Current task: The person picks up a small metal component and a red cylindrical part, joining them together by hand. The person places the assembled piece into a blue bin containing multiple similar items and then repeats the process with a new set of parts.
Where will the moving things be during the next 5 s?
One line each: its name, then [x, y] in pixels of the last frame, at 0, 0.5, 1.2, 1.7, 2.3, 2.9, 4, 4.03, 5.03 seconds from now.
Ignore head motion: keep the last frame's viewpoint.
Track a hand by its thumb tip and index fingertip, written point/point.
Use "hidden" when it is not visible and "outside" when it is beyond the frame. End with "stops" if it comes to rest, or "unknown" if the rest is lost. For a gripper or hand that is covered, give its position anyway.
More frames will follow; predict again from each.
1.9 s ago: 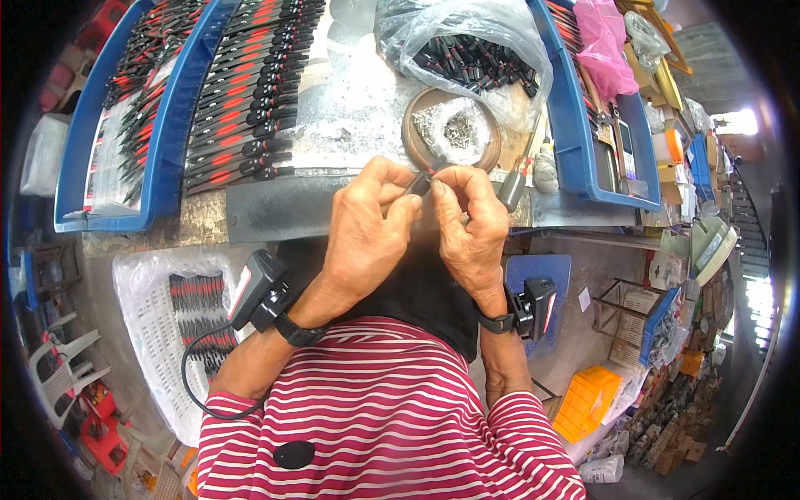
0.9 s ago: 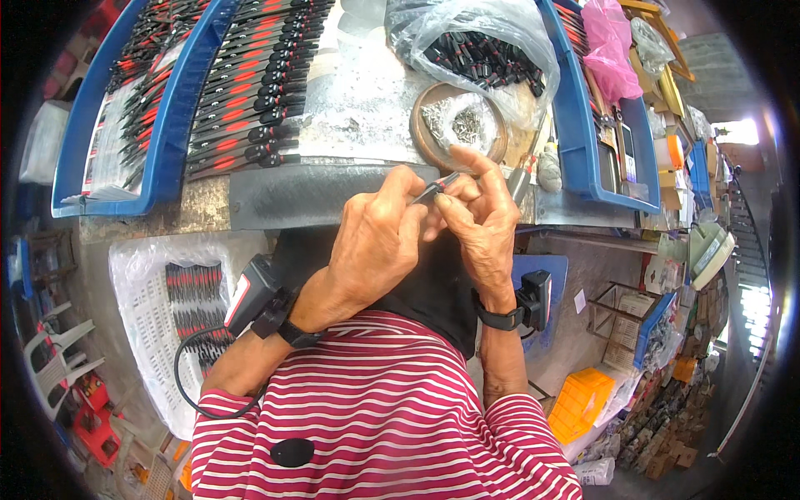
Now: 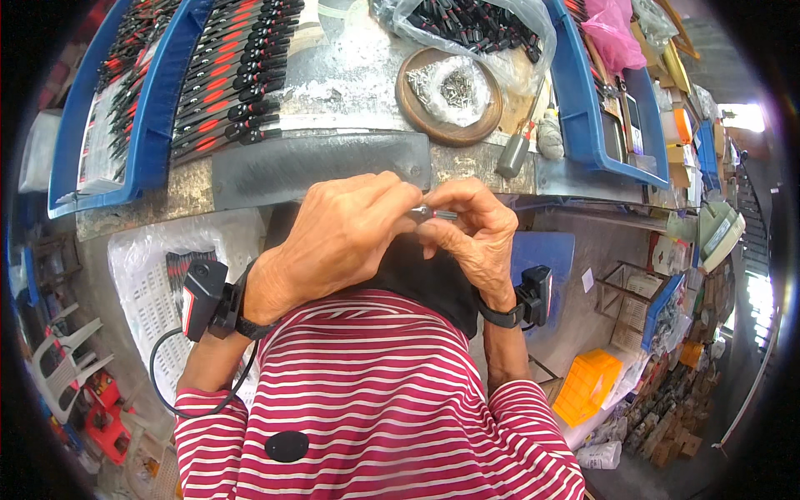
assembled black and red drawing compass: [406, 215] [399, 234] [389, 223] [392, 226] [390, 226] [399, 244] [408, 245] [409, 244] [388, 195]
left hand: [401, 226]/[409, 203] [401, 247]/[398, 232] [399, 233]/[391, 218] [394, 236]/[392, 225] [387, 240]/[389, 221] [406, 238]/[402, 240] [408, 236]/[405, 245] [409, 235]/[406, 245] [388, 194]/[391, 198]
right hand: [423, 224]/[427, 198] [415, 243]/[419, 220] [402, 224]/[411, 212] [408, 233]/[415, 219] [406, 233]/[409, 219] [411, 244]/[409, 236] [416, 245]/[417, 241] [416, 244]/[417, 241] [454, 98]/[455, 98]

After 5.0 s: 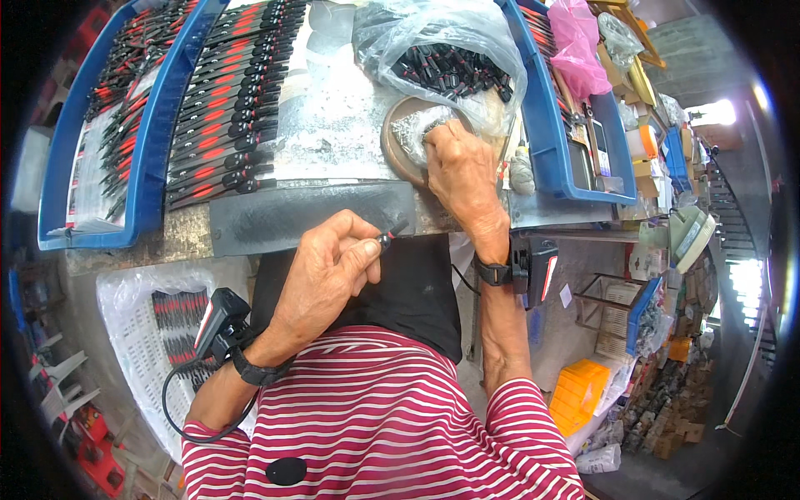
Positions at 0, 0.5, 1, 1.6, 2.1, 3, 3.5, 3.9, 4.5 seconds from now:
assembled black and red drawing compass: [379, 241] [375, 231] [381, 226] [389, 228] [388, 233] [392, 244] [396, 255] [387, 271] [384, 274]
tiny silver screw: hidden [432, 139] [444, 173] [405, 224] [401, 227] [401, 239] [404, 249] stops
left hand: [379, 241]/[381, 243] [374, 235]/[377, 225] [382, 231]/[382, 220] [387, 237]/[390, 225] [385, 241]/[388, 231] [390, 253]/[389, 245] [403, 253]/[399, 253] [399, 258]/[391, 260] [398, 256]/[390, 258]
right hand: [433, 143]/[434, 143] [442, 144]/[445, 144] [450, 175]/[450, 173] [414, 224]/[415, 215] [406, 229]/[416, 219] [408, 238]/[403, 216] [416, 234]/[403, 234] [414, 240]/[401, 245] [411, 241]/[398, 246]

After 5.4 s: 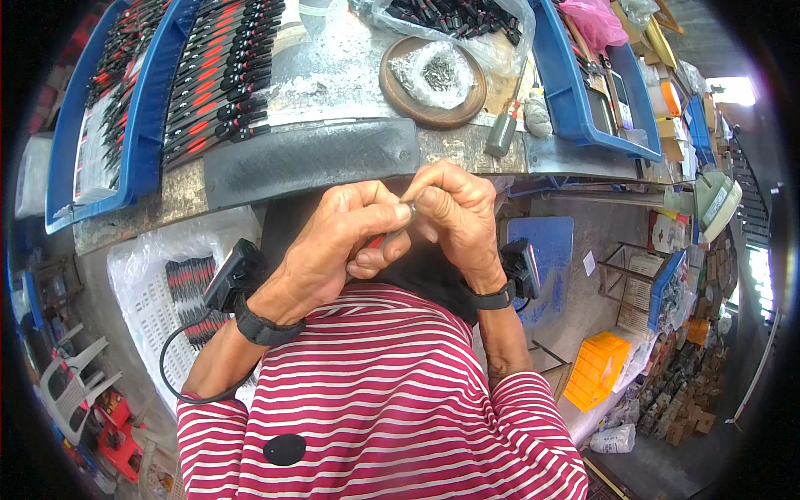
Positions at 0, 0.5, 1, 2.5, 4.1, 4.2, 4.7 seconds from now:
assembled black and red drawing compass: [391, 230] [394, 233] [397, 231] [396, 220] outside outside [221, 9]
left hand: [402, 207]/[397, 217] [409, 208]/[403, 219] [415, 205]/[408, 219] [402, 228]/[398, 200] [115, 110]/[119, 96] [115, 111]/[118, 98] [129, 118]/[132, 108]
right hand: [418, 188]/[409, 200] [423, 187]/[417, 203] [428, 191]/[419, 202] [411, 227]/[401, 205] outside outside outside

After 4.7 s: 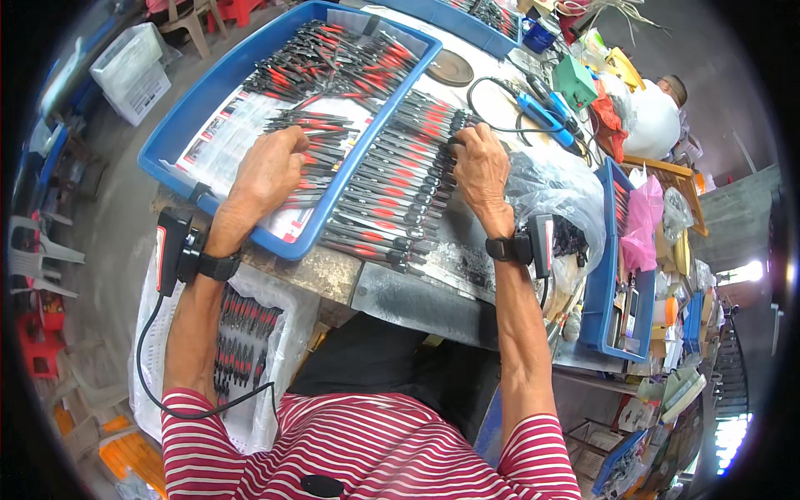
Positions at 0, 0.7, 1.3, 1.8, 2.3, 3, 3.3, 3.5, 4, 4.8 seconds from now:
left hand: [297, 155]/[300, 145] [298, 179]/[300, 166] [301, 188]/[301, 179] [301, 188]/[299, 180] [301, 193]/[298, 182] [311, 195]/[312, 180] [298, 188]/[306, 171] [290, 176]/[297, 162] [296, 164]/[303, 161] [284, 150]/[284, 141]
right hand: [456, 144]/[459, 140] [455, 144]/[458, 138] [461, 147]/[468, 141] [468, 148]/[473, 148] [466, 145]/[472, 144] [496, 175]/[504, 169] [547, 258]/[554, 252] [598, 301]/[606, 296] [613, 299]/[614, 297] [600, 289]/[605, 285]

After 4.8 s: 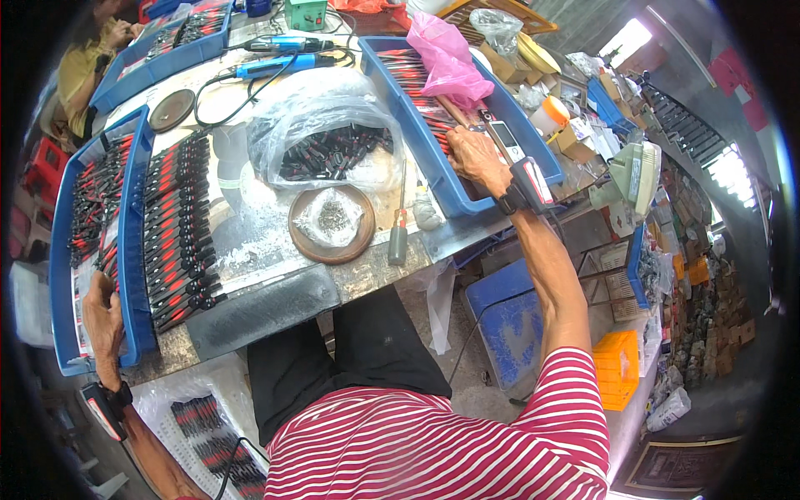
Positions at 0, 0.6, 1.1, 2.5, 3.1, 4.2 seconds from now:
gray compass leg with red grip: [105, 265] [95, 317] [175, 333] [301, 350] [312, 356] [319, 357]
second gray and red compass leg: hidden [451, 145] [467, 138] [319, 343] [321, 350] [323, 358]
left hand: [110, 290]/[106, 284] [74, 305]/[64, 280] [169, 334]/[167, 301] [293, 331]/[296, 322] [299, 326]/[301, 323] [310, 327]/[314, 329]
right hand: [452, 151]/[455, 143] [459, 155]/[460, 148] [466, 146]/[467, 140] [311, 348]/[310, 301] [314, 352]/[305, 303] [322, 323]/[308, 305]

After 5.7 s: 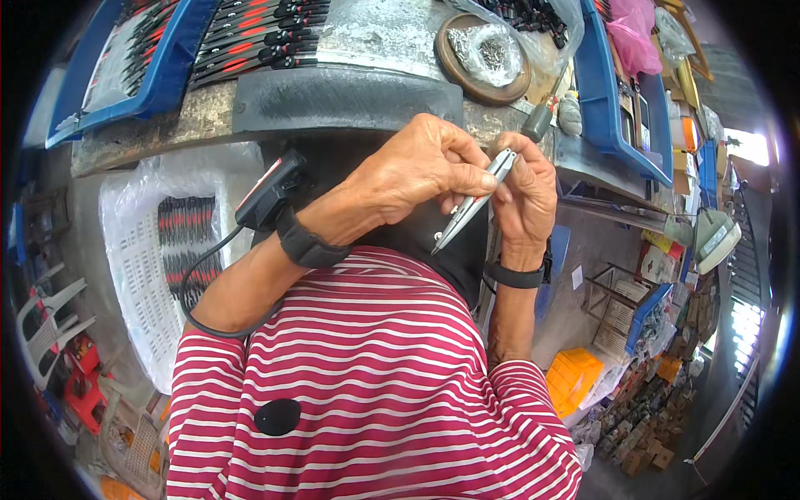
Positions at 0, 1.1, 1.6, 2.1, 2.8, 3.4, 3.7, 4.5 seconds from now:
gray compass leg with red grip: [472, 203] [453, 155] [455, 153] [458, 156] [448, 120] [432, 113] [434, 121] [441, 143]
second gray and red compass leg: [476, 205] [460, 156] [458, 156] [460, 159] [450, 124] [434, 116] [438, 125] [443, 147]
black plastic compass head: hidden hidden hidden hidden [529, 23] [536, 31] [508, 94] [474, 147]
left hand: [496, 184]/[488, 183] [463, 160]/[461, 142] [455, 164]/[453, 145] [450, 169]/[456, 135] [442, 137]/[450, 104] [428, 127]/[434, 99] [430, 134]/[436, 111] [433, 157]/[442, 134]
right hand: [520, 156]/[500, 139] [487, 146]/[482, 133] [485, 150]/[475, 133] [480, 141]/[468, 156] [529, 30]/[523, 22] [533, 41]/[538, 29] [520, 99]/[517, 86] [495, 140]/[477, 136]

